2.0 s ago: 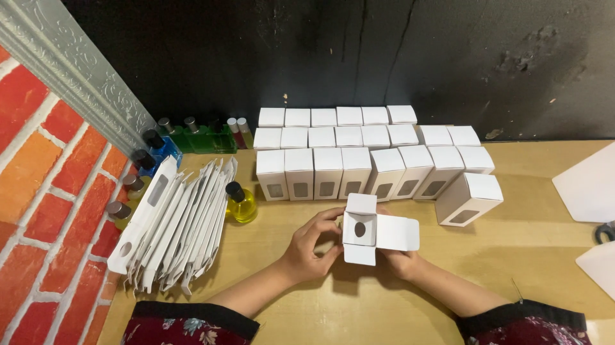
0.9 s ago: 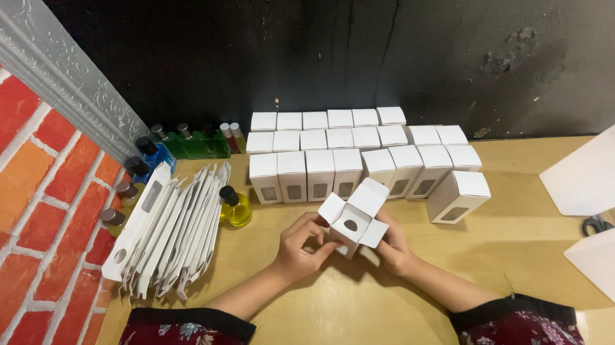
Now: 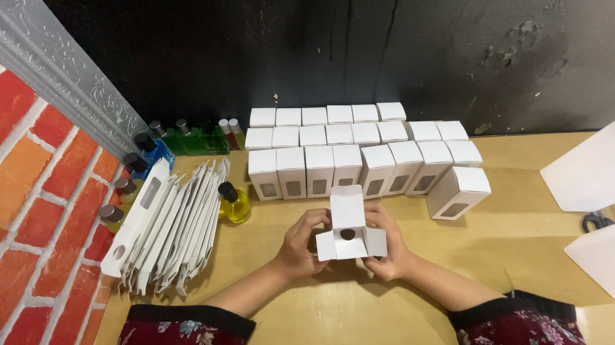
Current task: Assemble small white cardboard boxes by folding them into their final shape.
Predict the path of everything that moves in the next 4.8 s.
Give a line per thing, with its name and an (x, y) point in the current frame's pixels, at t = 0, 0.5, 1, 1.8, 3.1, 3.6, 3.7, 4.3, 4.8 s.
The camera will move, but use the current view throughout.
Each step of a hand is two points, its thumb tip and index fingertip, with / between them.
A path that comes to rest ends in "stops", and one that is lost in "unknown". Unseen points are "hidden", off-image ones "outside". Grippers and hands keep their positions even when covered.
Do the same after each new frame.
left hand: (345, 252)/(330, 224) (348, 260)/(330, 230) (344, 257)/(338, 220) (328, 236)/(325, 235) (345, 254)/(352, 244) stops
right hand: (363, 253)/(353, 218) (371, 250)/(363, 213) (374, 229)/(357, 217) (361, 250)/(372, 223) (366, 252)/(366, 234) (367, 259)/(369, 244) (376, 255)/(370, 243) (380, 249)/(368, 244) (372, 251)/(372, 244)

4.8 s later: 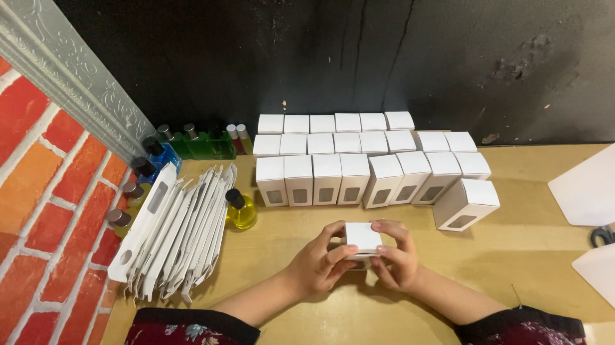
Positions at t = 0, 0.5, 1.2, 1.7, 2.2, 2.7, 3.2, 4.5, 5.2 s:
small white cardboard box with window: (362, 243) (362, 236) (358, 233) (357, 238) (358, 235) (359, 231) (361, 235) (356, 227) (355, 229)
left hand: (352, 260)/(355, 248) (354, 262)/(356, 236) (349, 252)/(341, 205) (349, 255)/(340, 206) (347, 252)/(338, 206) (347, 246)/(340, 206) (356, 248)/(341, 204) (348, 239)/(341, 218) (341, 237)/(342, 214)
right hand: (378, 256)/(378, 249) (362, 255)/(371, 225) (366, 238)/(370, 190) (373, 237)/(366, 196) (375, 231)/(357, 205) (378, 233)/(370, 197) (374, 243)/(361, 205) (368, 241)/(361, 212) (376, 237)/(365, 208)

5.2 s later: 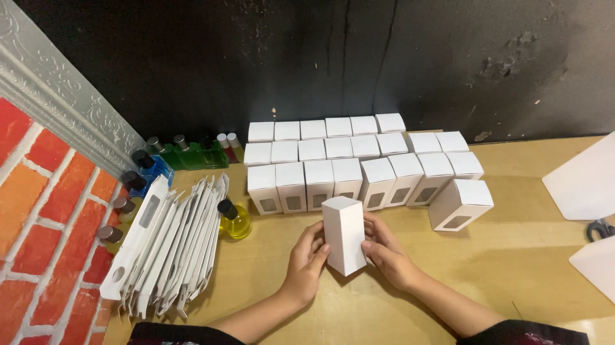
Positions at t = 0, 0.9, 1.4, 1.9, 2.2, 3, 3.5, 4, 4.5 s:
left hand: (330, 244)/(330, 221) (329, 239)/(327, 214) (337, 246)/(328, 216) (326, 238)/(315, 212) (335, 244)/(327, 221) (328, 238)/(331, 221) (332, 242)/(326, 216) (338, 243)/(334, 215) (337, 239)/(320, 203)
right hand: (364, 244)/(353, 214) (357, 243)/(355, 216) (362, 242)/(348, 218) (357, 246)/(356, 222) (352, 254)/(357, 221) (359, 245)/(355, 214) (364, 240)/(356, 215) (357, 247)/(349, 212) (365, 230)/(358, 211)

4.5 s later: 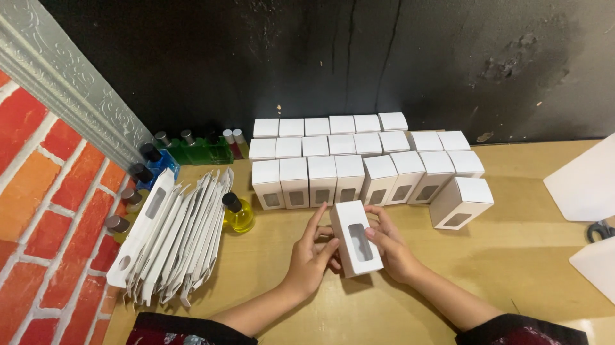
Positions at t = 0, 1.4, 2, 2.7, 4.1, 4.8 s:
left hand: (338, 239)/(323, 203) (330, 234)/(334, 217) (330, 234)/(332, 219) (328, 238)/(330, 211) (340, 247)/(331, 215) (334, 242)/(335, 217)
right hand: (367, 231)/(360, 212) (365, 229)/(351, 208) (363, 228)/(350, 205) (364, 235)/(354, 202) (375, 219)/(367, 196) (369, 247)/(357, 214)

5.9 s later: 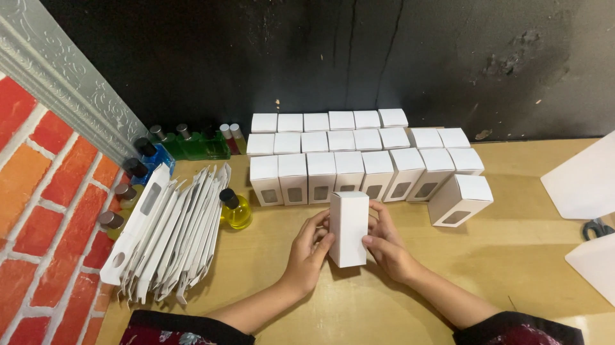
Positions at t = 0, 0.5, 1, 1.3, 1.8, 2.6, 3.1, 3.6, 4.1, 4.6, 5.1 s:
small white cardboard box with window: (349, 229) (347, 232) (349, 234) (350, 234) (345, 238) (350, 247) (351, 242) (350, 239) (344, 242) (351, 228) (350, 244)
left hand: (332, 233)/(331, 210) (336, 242)/(337, 213) (335, 240)/(326, 212) (339, 246)/(333, 216) (328, 240)/(341, 228) (340, 260)/(336, 215) (340, 246)/(330, 206) (329, 233)/(333, 211) (319, 228)/(333, 219) (348, 246)/(331, 222) (343, 257)/(339, 223)
right hand: (365, 239)/(361, 204) (366, 242)/(350, 210) (358, 248)/(352, 208) (354, 253)/(348, 213) (359, 246)/(352, 209) (356, 262)/(354, 209) (362, 244)/(361, 195) (366, 226)/(356, 207) (361, 225)/(348, 213) (392, 220)/(357, 222) (360, 260)/(351, 223)

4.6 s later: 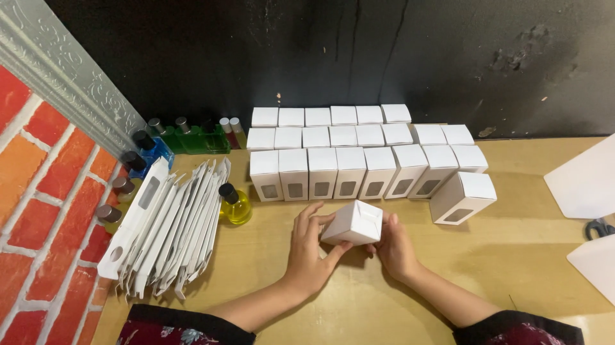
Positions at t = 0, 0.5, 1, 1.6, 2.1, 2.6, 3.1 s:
small white cardboard box with window: (353, 224) (352, 240) (351, 237) (355, 236) (349, 229) (356, 236) (351, 232)
left hand: (349, 242)/(332, 218) (344, 253)/(341, 219) (355, 260)/(333, 233) (341, 256)/(343, 223) (353, 254)/(331, 226) (342, 255)/(341, 222) (357, 259)/(333, 228)
right hand: (394, 216)/(359, 218) (362, 257)/(353, 219) (349, 260)/(364, 221) (363, 254)/(358, 211) (352, 249)/(364, 214) (365, 254)/(360, 219) (360, 250)/(362, 218)

